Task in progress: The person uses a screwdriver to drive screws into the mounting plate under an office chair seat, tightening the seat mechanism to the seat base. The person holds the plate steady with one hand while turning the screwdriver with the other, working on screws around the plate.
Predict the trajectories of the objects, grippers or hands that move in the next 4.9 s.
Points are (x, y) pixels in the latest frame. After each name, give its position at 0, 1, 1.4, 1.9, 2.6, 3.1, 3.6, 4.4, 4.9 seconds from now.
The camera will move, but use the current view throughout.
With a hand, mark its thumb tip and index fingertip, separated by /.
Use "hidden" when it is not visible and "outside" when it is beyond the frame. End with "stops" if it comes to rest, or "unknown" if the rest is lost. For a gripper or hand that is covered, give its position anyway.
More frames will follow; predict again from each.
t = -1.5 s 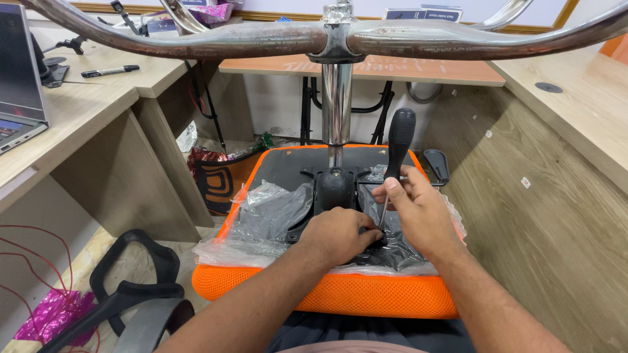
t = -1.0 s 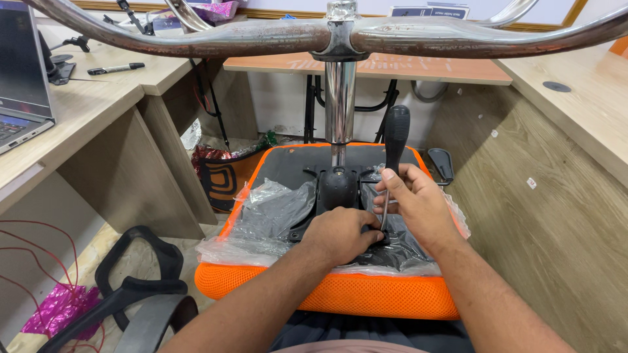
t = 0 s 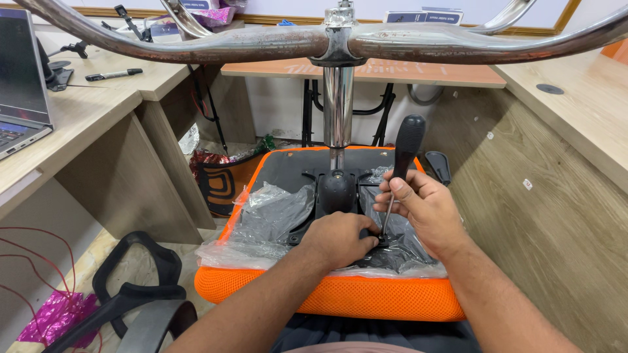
right hand: (396, 180)/(386, 179) (408, 175)/(393, 165) (401, 179)/(390, 168) (399, 179)/(394, 164) (401, 181)/(389, 170) (400, 180)/(395, 171) (398, 181)/(392, 168) (394, 183)/(394, 170) (393, 184)/(393, 172)

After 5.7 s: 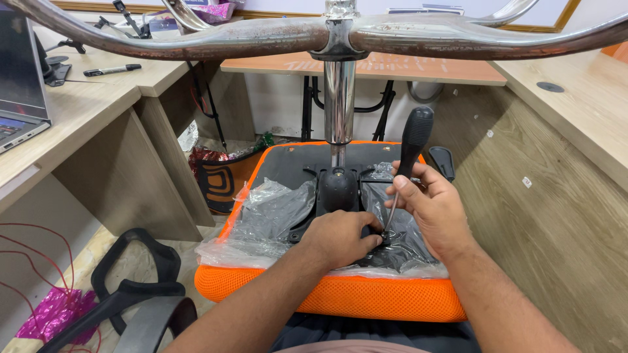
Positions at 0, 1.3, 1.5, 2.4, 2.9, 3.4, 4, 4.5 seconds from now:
black-handled screwdriver: (408, 157) (416, 160) (400, 178) (383, 197) (382, 202) (383, 198) (384, 202) (383, 204)
left hand: (379, 243)/(378, 232) (381, 233)/(375, 228) (373, 220)/(372, 223) (375, 214)/(376, 222) (369, 229)/(363, 230) (377, 242)/(372, 240) (380, 240)/(371, 236) (387, 244)/(376, 235)
right hand: (400, 178)/(393, 165) (417, 177)/(412, 173) (384, 196)/(394, 202) (379, 228)/(382, 215) (382, 234)/(385, 223) (382, 229)/(383, 222) stops

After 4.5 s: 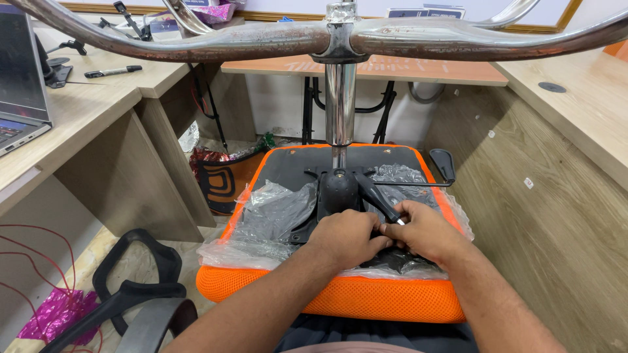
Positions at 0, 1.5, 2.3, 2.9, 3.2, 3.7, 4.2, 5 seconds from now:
black-handled screwdriver: (384, 205) (408, 160) (403, 157) (405, 159) (404, 157) (404, 159) (408, 160) (402, 161)
right hand: (382, 229)/(387, 223) (394, 194)/(386, 188) (387, 200)/(391, 197) (384, 202)/(394, 203) (390, 200)/(384, 198) (388, 200)/(390, 200) (386, 198)/(393, 199) (391, 202)/(385, 198)

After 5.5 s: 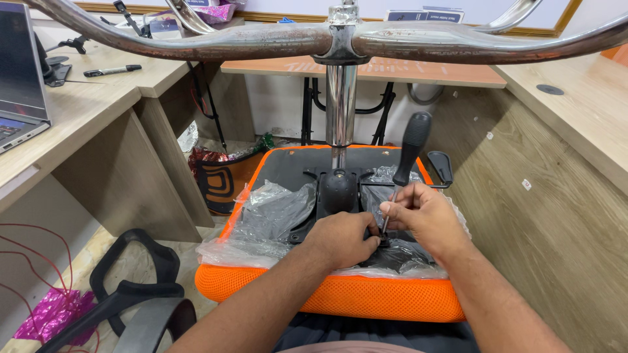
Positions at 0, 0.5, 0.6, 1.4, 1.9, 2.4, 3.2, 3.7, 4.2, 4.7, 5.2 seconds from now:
right hand: (385, 204)/(391, 202) (387, 202)/(384, 205) (392, 198)/(382, 198) (381, 210)/(383, 206) (385, 205)/(376, 201) (383, 206)/(382, 204) (383, 211)/(384, 214) (385, 207)/(388, 207) stops

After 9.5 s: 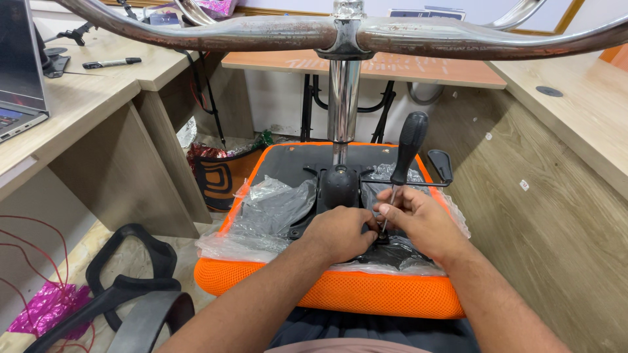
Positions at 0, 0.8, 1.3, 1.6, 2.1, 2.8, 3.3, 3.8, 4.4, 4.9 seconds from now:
black-handled screwdriver: (404, 162) (402, 162) (399, 161) (403, 162) (400, 166) (396, 162) (405, 166) (408, 165) (412, 164) (417, 163)
left hand: (373, 238)/(371, 233) (373, 240)/(371, 235) (372, 239)/(371, 235) (375, 239)/(372, 234) (386, 241)/(377, 235) (384, 241)/(376, 234) (384, 241)/(375, 235) (381, 241)/(375, 234) (374, 239)/(373, 235) (305, 220)/(310, 222)
right hand: (383, 207)/(379, 201) (383, 209)/(390, 210) (387, 207)/(381, 206) (385, 207)/(384, 209) (384, 203)/(380, 188) (400, 178)/(386, 168) (398, 184)/(390, 172) (399, 183)/(396, 171) (402, 182)/(399, 168) (405, 180)/(402, 169)

